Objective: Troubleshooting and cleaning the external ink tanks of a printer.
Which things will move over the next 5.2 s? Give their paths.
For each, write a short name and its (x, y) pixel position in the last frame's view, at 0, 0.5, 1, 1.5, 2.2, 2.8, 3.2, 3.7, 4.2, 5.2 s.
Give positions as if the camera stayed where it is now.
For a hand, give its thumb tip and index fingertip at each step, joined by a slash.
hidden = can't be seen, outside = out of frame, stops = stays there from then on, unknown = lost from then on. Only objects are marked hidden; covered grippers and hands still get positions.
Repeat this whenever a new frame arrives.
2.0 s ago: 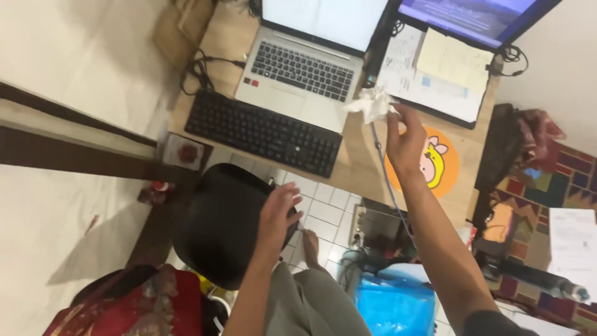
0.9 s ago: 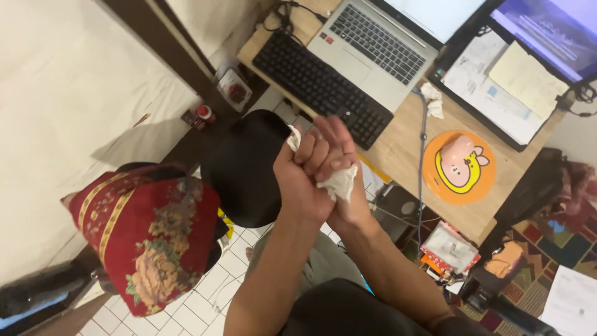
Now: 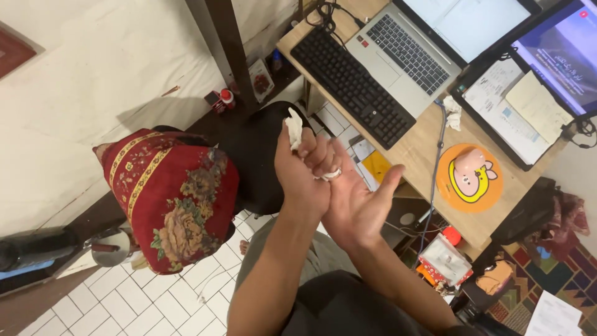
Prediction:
crumpled white tissue: (303, 145) (340, 139) (394, 162) (385, 143) (358, 143) (381, 211) outside outside outside outside
left hand: (282, 124)/(299, 156) (328, 144)/(339, 125) (369, 162)/(375, 145) (376, 154)/(379, 134) (362, 162)/(363, 162) (378, 211)/(377, 208) outside outside outside outside
right hand: (412, 174)/(339, 139) (421, 179)/(372, 116) (455, 177)/(398, 94) (414, 142)/(396, 97) (374, 167)/(370, 130) (395, 222)/(384, 210) outside outside outside outside

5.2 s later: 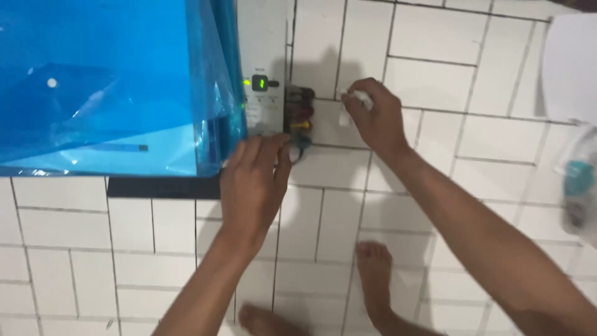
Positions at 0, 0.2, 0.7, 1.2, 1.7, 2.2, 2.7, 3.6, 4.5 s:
crumpled white tissue: (353, 105) (336, 88) (341, 103) (318, 104) (303, 105) (304, 106) (319, 99) (320, 102) (315, 107)
left hand: (285, 149)/(286, 139) (296, 107)/(302, 100) (301, 97)/(299, 99) (283, 102)/(288, 95) (285, 106)/(284, 92) (281, 104)/(284, 91) (285, 96)/(283, 91) (282, 97)/(285, 90) (282, 94)/(285, 85)
right hand: (348, 101)/(352, 96) (335, 93)/(333, 85) (335, 106)/(339, 87) (315, 110)/(315, 92) (312, 118)/(301, 105) (313, 109)/(302, 103) (316, 98)/(310, 95) (316, 105)/(313, 102) (308, 103)/(305, 105)

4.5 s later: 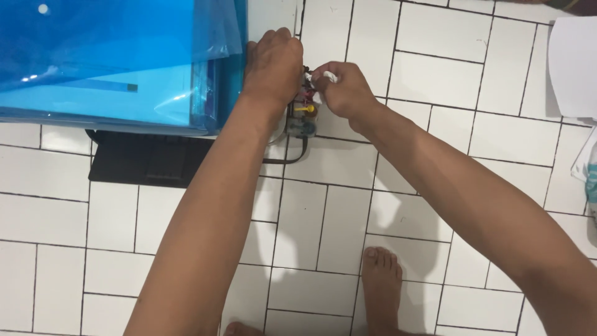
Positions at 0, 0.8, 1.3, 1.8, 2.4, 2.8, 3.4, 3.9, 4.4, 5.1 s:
crumpled white tissue: (324, 84) (361, 109) (350, 142) (339, 145) (369, 124) (355, 120) (346, 101) (313, 93) (320, 87) (310, 95)
left hand: (290, 68)/(294, 58) (302, 63)/(297, 66) (321, 144)/(326, 140) (339, 158)/(340, 144) (320, 118)/(315, 112) (309, 86)/(299, 85) (306, 94)/(298, 86) (290, 87)/(289, 87) (288, 89)/(291, 87) (309, 117)/(294, 96)
right hand: (317, 79)/(313, 83) (381, 99)/(361, 97) (370, 125)/(367, 119) (363, 166)/(359, 154) (362, 132)/(360, 120) (358, 122)/(355, 112) (336, 105)/(333, 95) (320, 104)/(312, 93) (327, 101)/(310, 97) (321, 100)/(315, 92)

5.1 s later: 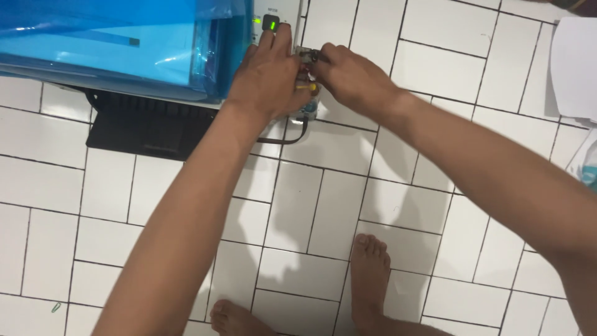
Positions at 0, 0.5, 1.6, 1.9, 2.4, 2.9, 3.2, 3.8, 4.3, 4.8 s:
crumpled white tissue: (312, 73) (321, 74) (355, 78) (347, 117) (332, 98) (314, 100) (310, 105) (343, 116) (316, 108) (314, 86)
left hand: (309, 95)/(296, 73) (298, 110)/(289, 64) (319, 94)/(312, 64) (340, 137)/(336, 118) (295, 121)/(267, 59) (293, 111)/(272, 58) (293, 111)/(278, 62) (297, 109)/(275, 61) (291, 111)/(277, 62) (295, 105)/(276, 67)
right hand: (323, 78)/(317, 70) (322, 84)/(314, 67) (360, 82)/(354, 68) (353, 117)/(347, 109) (330, 98)/(330, 89) (317, 112)/(315, 101) (319, 110)/(310, 100) (341, 120)/(338, 108) (316, 115)/(313, 102) (323, 95)/(316, 88)

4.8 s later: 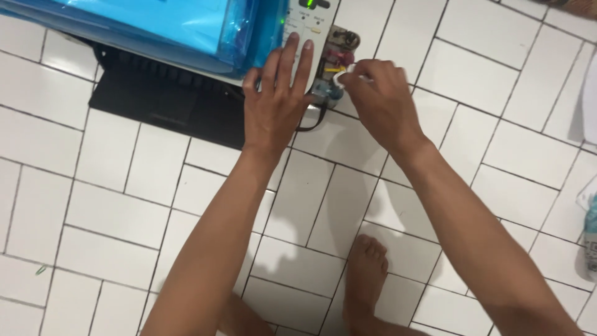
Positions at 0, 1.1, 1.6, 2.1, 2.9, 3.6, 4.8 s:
right hand: (351, 87)/(345, 78) (339, 88)/(331, 85) (337, 96)/(333, 93) (338, 73)/(334, 59) (335, 80)/(327, 71) (325, 78)/(330, 63) (335, 76)/(331, 65)

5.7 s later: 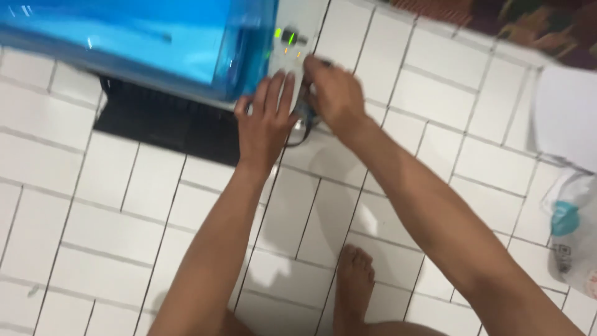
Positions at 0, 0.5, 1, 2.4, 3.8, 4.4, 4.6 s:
crumpled white tissue: (328, 92) (329, 89) (343, 98) (338, 118) (307, 145) (310, 154) (315, 150)
left hand: (302, 113)/(294, 75) (299, 116)/(292, 76) (297, 119)/(291, 76) (296, 118)/(291, 76) (274, 156)/(277, 142) (307, 157)/(303, 140) (308, 158)/(304, 139)
right hand: (313, 91)/(314, 73) (319, 97)/(326, 82) (352, 95)/(350, 91) (343, 116)/(341, 110) (338, 146)/(340, 135) (319, 159)/(315, 143) (323, 149)/(327, 129)

